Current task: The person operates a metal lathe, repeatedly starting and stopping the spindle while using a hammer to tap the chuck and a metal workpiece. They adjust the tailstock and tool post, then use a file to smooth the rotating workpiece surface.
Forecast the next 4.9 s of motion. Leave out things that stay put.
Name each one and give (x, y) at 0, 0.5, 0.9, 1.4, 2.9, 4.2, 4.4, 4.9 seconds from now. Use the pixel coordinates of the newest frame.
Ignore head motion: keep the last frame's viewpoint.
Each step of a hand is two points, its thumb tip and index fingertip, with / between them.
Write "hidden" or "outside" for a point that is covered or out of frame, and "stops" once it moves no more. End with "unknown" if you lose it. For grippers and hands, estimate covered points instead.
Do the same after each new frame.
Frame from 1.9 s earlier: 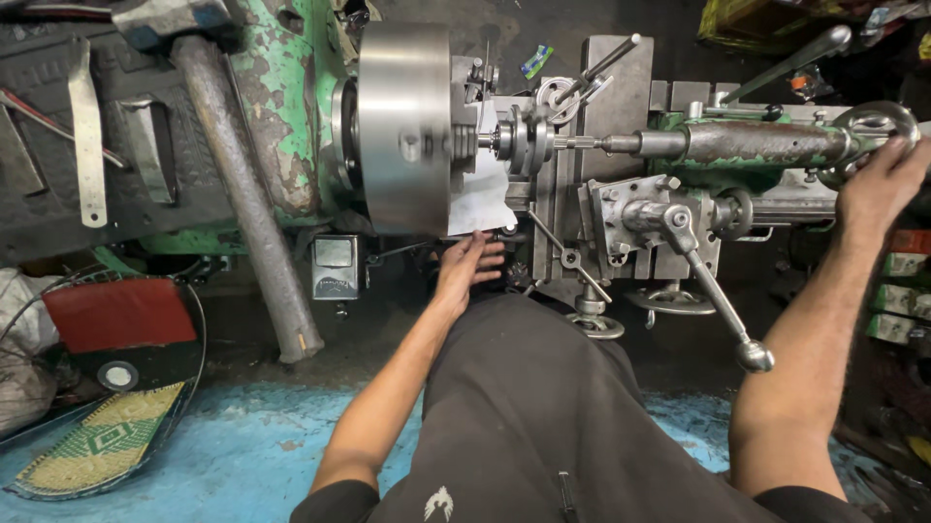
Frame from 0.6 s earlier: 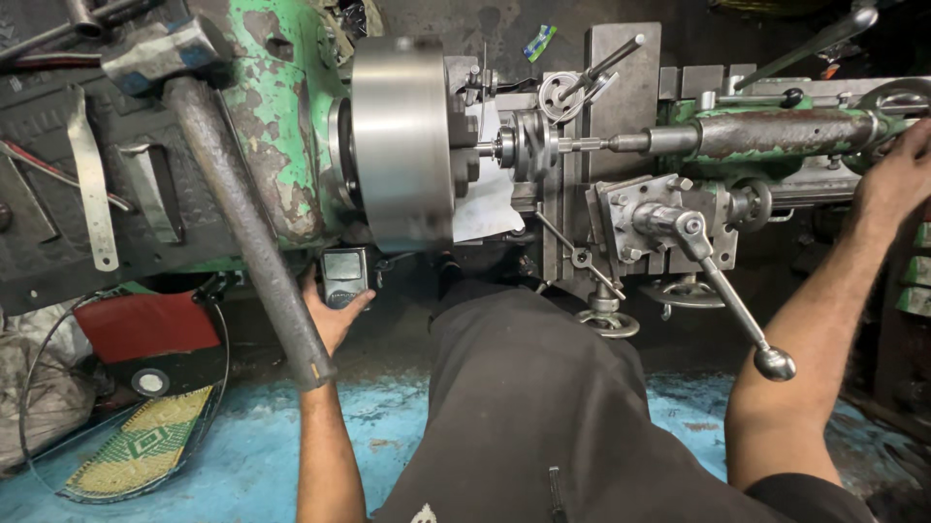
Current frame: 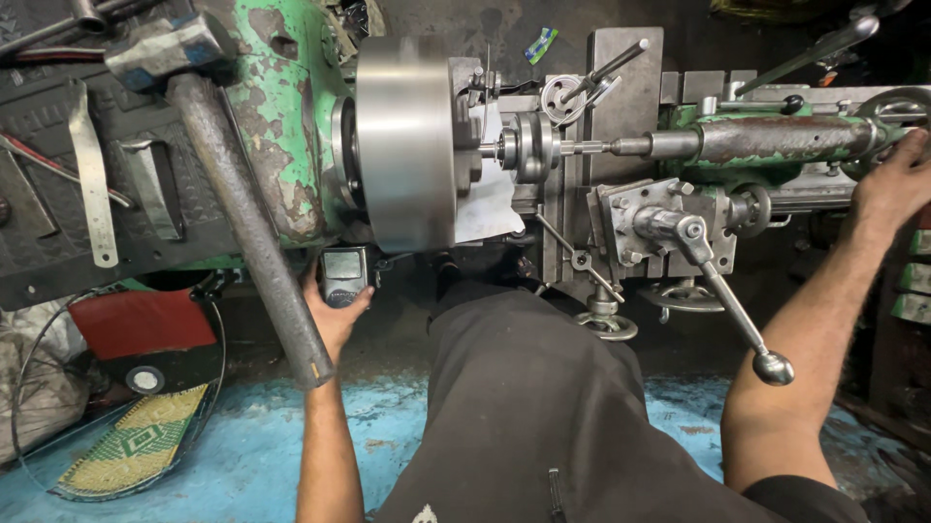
left hand: (369, 290)/(319, 257) (409, 282)/(380, 259) (460, 238)/(448, 222) (466, 234)/(461, 224) (374, 54)/(374, 30) (429, 253)/(409, 233) (477, 253)/(476, 234) (520, 146)/(514, 139)
right hand: outside/(921, 104) (928, 117)/outside (922, 122)/outside (928, 116)/outside (631, 285)/(628, 235) (611, 214)/(576, 191) (584, 177)/(562, 168) (480, 108)/(491, 109)

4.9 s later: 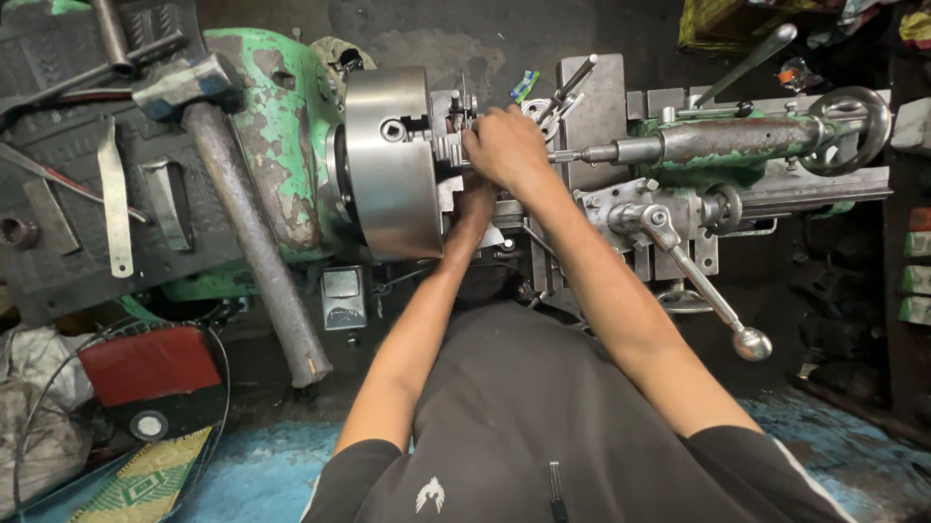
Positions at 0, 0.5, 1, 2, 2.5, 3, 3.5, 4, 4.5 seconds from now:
small steel crankshaft: (521, 160) (509, 166) (508, 166) (509, 163) (509, 163) (506, 169) stops
left hand: (506, 171)/(500, 165) (518, 164)/(490, 124) (504, 178)/(513, 163) (494, 158)/(478, 118) (498, 187)/(491, 173) (502, 167)/(470, 124) stops
right hand: (463, 134)/(474, 136) (465, 114)/(481, 128) (464, 117)/(483, 125) (570, 145)/(559, 133) (613, 190)/(605, 175) (487, 137)/(504, 137) (489, 139)/(501, 138) (479, 133)/(490, 132) (485, 128)/(498, 131)

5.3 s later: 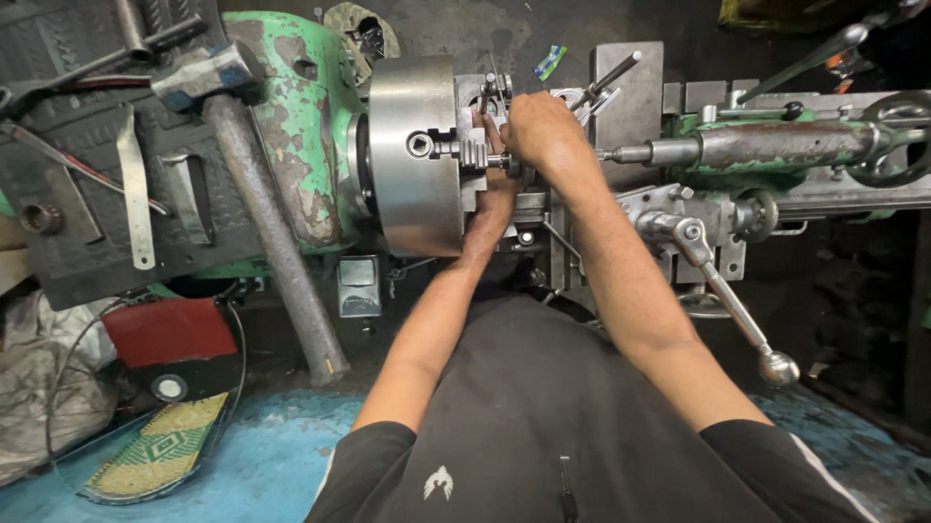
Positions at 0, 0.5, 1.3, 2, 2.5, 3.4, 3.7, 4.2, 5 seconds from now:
left hand: (528, 152)/(497, 106) (524, 176)/(513, 139) (480, 253)/(467, 239) (481, 255)/(476, 245) (483, 255)/(481, 242) (480, 254)/(479, 245) (481, 250)/(474, 241) (476, 280)/(465, 279) (352, 295)/(331, 285)
right hand: (507, 125)/(523, 125) (639, 150)/(639, 134) (685, 214)/(680, 213) (689, 207)/(680, 206) (690, 206)/(680, 202) (689, 206)/(678, 207) (687, 208)/(678, 210) (680, 210)/(676, 212) (668, 209)/(670, 209)

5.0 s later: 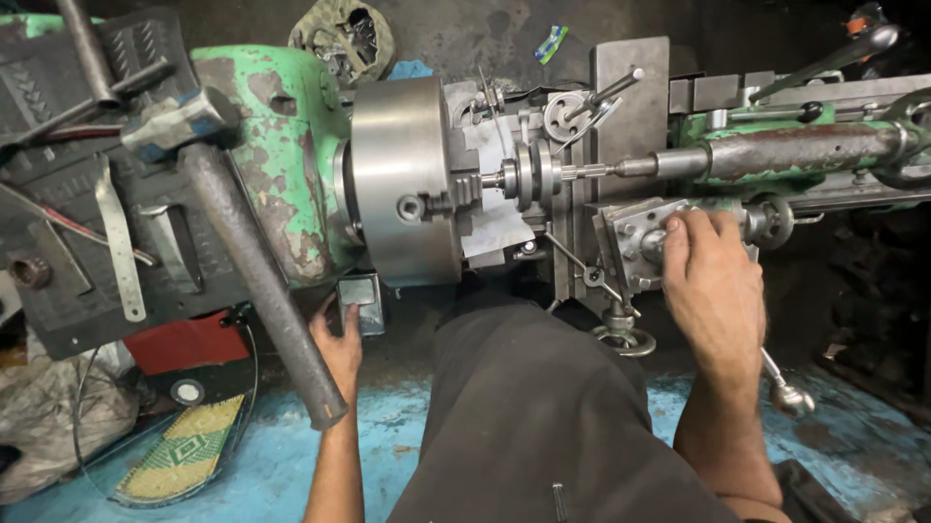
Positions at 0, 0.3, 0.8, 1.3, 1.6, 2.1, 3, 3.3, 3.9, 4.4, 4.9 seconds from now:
left hand: (355, 306)/(334, 297) (376, 312)/(334, 291) (388, 314)/(338, 289) (473, 274)/(464, 265) (484, 259)/(480, 245) (484, 262)/(480, 248) (485, 265)/(480, 248) (498, 279)/(483, 270) (505, 291)/(499, 281) (529, 305)/(542, 284) (406, 244)/(386, 226)

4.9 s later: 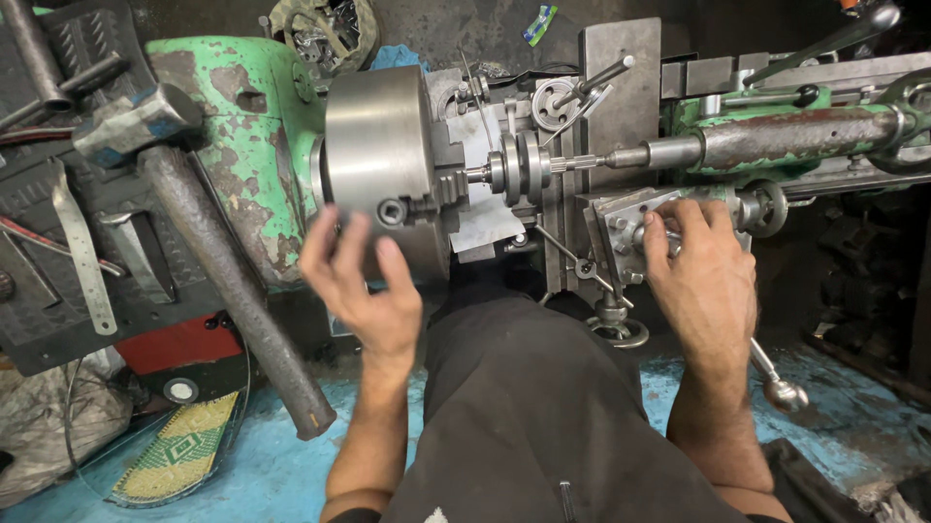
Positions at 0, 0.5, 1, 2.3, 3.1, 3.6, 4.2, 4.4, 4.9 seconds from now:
sledge hammer with metal handle: (220, 253) (220, 253) (220, 253) (222, 245) (744, 379) outside (583, 163) (694, 91) (565, 170)
long flat metal strip: (83, 250) (83, 250) (83, 250) (83, 250) (90, 200) (469, 229) (497, 206) (503, 199) (497, 218)
left hand: (389, 244)/(366, 226) (368, 241)/(346, 264) (403, 274)/(382, 272) (385, 282)/(365, 265) (123, 231)/(99, 247) (425, 269)/(442, 261) (479, 249)/(489, 233) (486, 251)/(496, 235) (485, 251)/(497, 237)
right hand: (650, 219)/(661, 217) (650, 218)/(664, 216) (572, 224)/(588, 188) (288, 310)/(294, 284) (638, 369)/(626, 273) (821, 383)/(875, 293) (580, 178)/(578, 124) (673, 129)/(644, 56) (570, 175)/(573, 128)

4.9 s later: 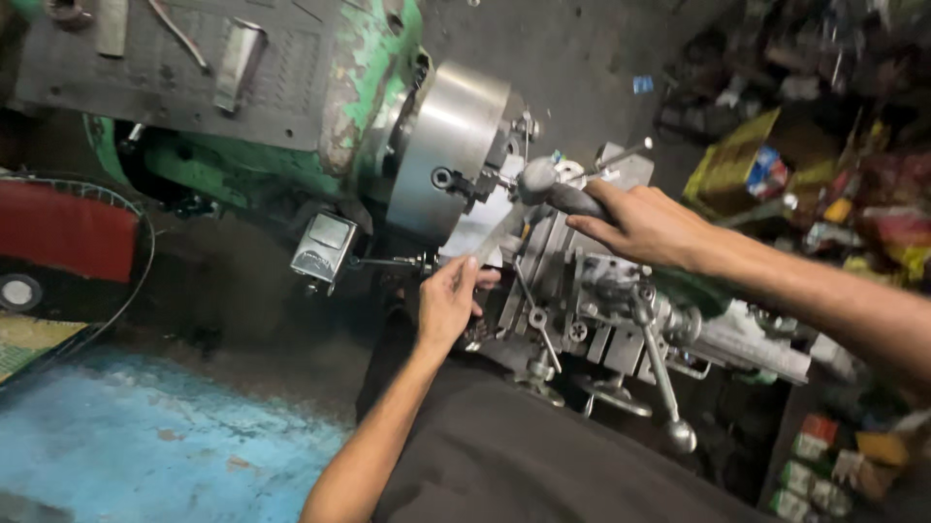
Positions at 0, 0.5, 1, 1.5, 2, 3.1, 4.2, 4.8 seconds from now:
sledge hammer with metal handle: (582, 200) (453, 126) (298, 112) stops
long flat metal strip: (498, 235) (158, 109) (198, 19) (187, 32) stops
left hand: (473, 260)/(483, 258) (175, 193)/(181, 177) (184, 60)/(162, 36) (190, 214)/(193, 211) (297, 257)/(290, 248) (321, 279)/(277, 242) (337, 270)/(292, 233) (341, 269)/(293, 227)
right hand: (574, 219)/(586, 193) (440, 138)/(424, 50) (340, 122)/(335, 47) (858, 295)/(838, 283) (834, 321)/(827, 318) (822, 307)/(828, 314) (822, 305)/(834, 310) (826, 305)/(824, 296)

